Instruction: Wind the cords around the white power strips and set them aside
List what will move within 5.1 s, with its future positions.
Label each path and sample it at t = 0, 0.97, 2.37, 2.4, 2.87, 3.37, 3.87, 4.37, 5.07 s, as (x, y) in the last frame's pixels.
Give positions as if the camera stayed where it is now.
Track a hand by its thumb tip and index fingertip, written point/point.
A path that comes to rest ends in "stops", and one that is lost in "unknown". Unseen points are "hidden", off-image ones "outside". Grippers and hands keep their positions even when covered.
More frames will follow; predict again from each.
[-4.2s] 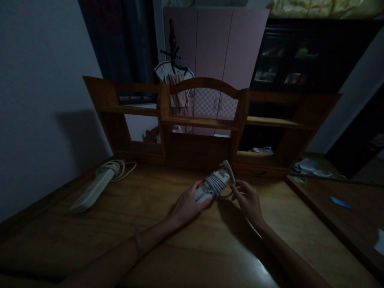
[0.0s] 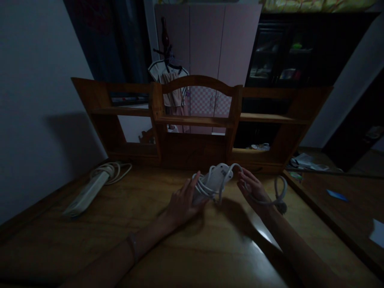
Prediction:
white power strip with grey cord: (209, 186) (218, 200) (241, 244) (238, 238) (211, 193) (191, 178) (222, 208) (231, 225) (236, 232)
left hand: (206, 200)/(198, 174) (208, 216)/(208, 187) unknown

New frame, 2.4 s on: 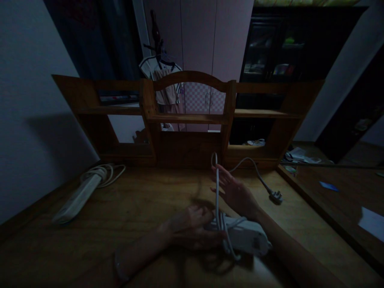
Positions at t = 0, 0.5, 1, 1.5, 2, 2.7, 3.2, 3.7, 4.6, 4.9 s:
white power strip with grey cord: (234, 234) (207, 191) (186, 177) (218, 206) (228, 222) (232, 229) (214, 197) (190, 173) (190, 179) (192, 180)
left hand: (212, 242)/(226, 227) (207, 203)/(202, 179) unknown
right hand: (233, 178)/(222, 168) (243, 168)/(243, 159) (228, 180)/(227, 176) (233, 178)/(232, 174) (237, 173)/(238, 165) (233, 180)/(215, 169) (245, 169)/(241, 168) (225, 179)/(220, 176) (239, 173)/(236, 171) (242, 173)/(239, 169)

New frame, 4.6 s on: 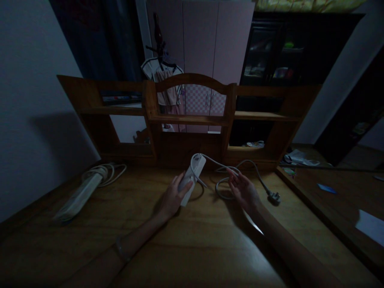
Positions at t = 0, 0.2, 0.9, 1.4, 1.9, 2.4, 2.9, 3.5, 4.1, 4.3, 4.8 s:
white power strip with grey cord: (191, 179) (192, 180) (183, 175) (214, 198) (224, 219) (206, 189) (201, 223) (193, 215) (186, 196) (185, 194) (189, 200)
left hand: (190, 182)/(188, 172) (193, 185)/(190, 172) (182, 178)/(178, 166) (204, 218)/(202, 186) (209, 235)/(216, 201) (204, 205)/(200, 181) (202, 218)/(216, 211) (193, 206)/(204, 214) (187, 179)/(197, 191) (184, 178)/(194, 184) (187, 182)/(198, 187)
right hand: (238, 174)/(236, 172) (241, 174)/(238, 170) (251, 171)/(244, 168) (221, 189)/(224, 177) (232, 180)/(227, 179) (240, 175)/(237, 180) (234, 177)/(234, 182) (221, 188)/(218, 182) (213, 188)/(209, 182) (210, 189)/(206, 181) (210, 194)/(204, 185)

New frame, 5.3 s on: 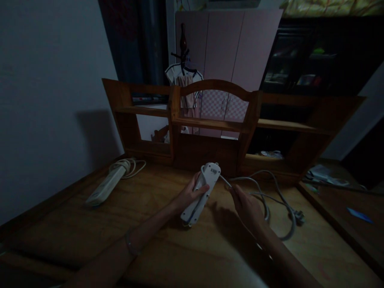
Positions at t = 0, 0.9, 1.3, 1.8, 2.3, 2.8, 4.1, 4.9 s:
white power strip with grey cord: (200, 194) (197, 202) (196, 176) (205, 202) (218, 212) (198, 206) (194, 225) (198, 223)
left hand: (208, 185)/(207, 176) (208, 183)/(207, 183) (203, 182)/(198, 172) (212, 208)/(220, 197) (221, 223)/(227, 204) (210, 184)/(214, 195) unknown
right hand: (232, 193)/(231, 192) (224, 197)/(222, 198) (223, 202)/(221, 201) (225, 209)/(231, 209) (233, 195)/(235, 201) (225, 197)/(225, 201) (224, 207)/(215, 194) (227, 203)/(220, 196)

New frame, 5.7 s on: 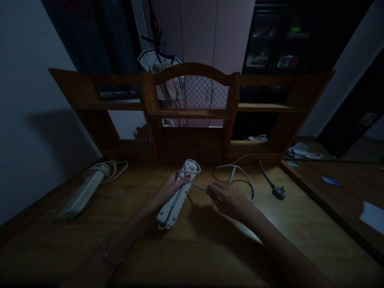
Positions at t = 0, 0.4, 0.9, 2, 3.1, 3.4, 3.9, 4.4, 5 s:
white power strip with grey cord: (179, 194) (189, 207) (189, 206) (190, 208) (186, 207) (187, 210) (184, 202) (184, 194) (207, 207)
left hand: (191, 176)/(189, 177) (204, 191)/(204, 185) (204, 194)/(206, 178) (205, 199)/(205, 172) (203, 189)/(201, 176) (205, 191)/(202, 178) unknown
right hand: (210, 194)/(211, 195) (217, 177)/(212, 172) (218, 175)/(209, 172) (215, 182)/(209, 178) (203, 196)/(209, 193) (209, 192)/(208, 189) (209, 192)/(208, 189) (215, 190)/(217, 191) (212, 207)/(216, 194)

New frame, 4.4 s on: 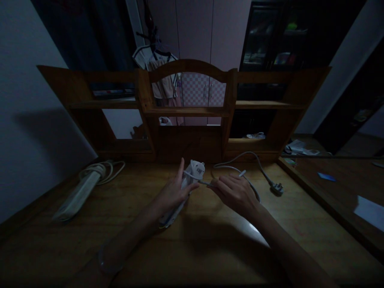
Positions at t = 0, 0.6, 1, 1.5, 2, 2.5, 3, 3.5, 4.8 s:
white power strip with grey cord: (182, 194) (205, 206) (208, 210) (185, 193) (184, 192) (185, 192) (184, 193) (194, 195) (194, 177)
left hand: (198, 183)/(184, 160) (216, 220)/(210, 178) (215, 229)/(212, 180) (197, 187)/(187, 157) (197, 186)/(193, 174) (198, 192)/(198, 173) (191, 175)/(197, 174) (204, 197)/(200, 179) (195, 187)/(193, 162)
right hand: (214, 188)/(215, 189) (210, 205)/(214, 192) (212, 193)/(208, 192) (205, 184)/(201, 187) (205, 189)/(204, 189) (206, 188)/(210, 176) (204, 186)/(208, 182) (212, 181)/(214, 179) (215, 183)/(213, 182)

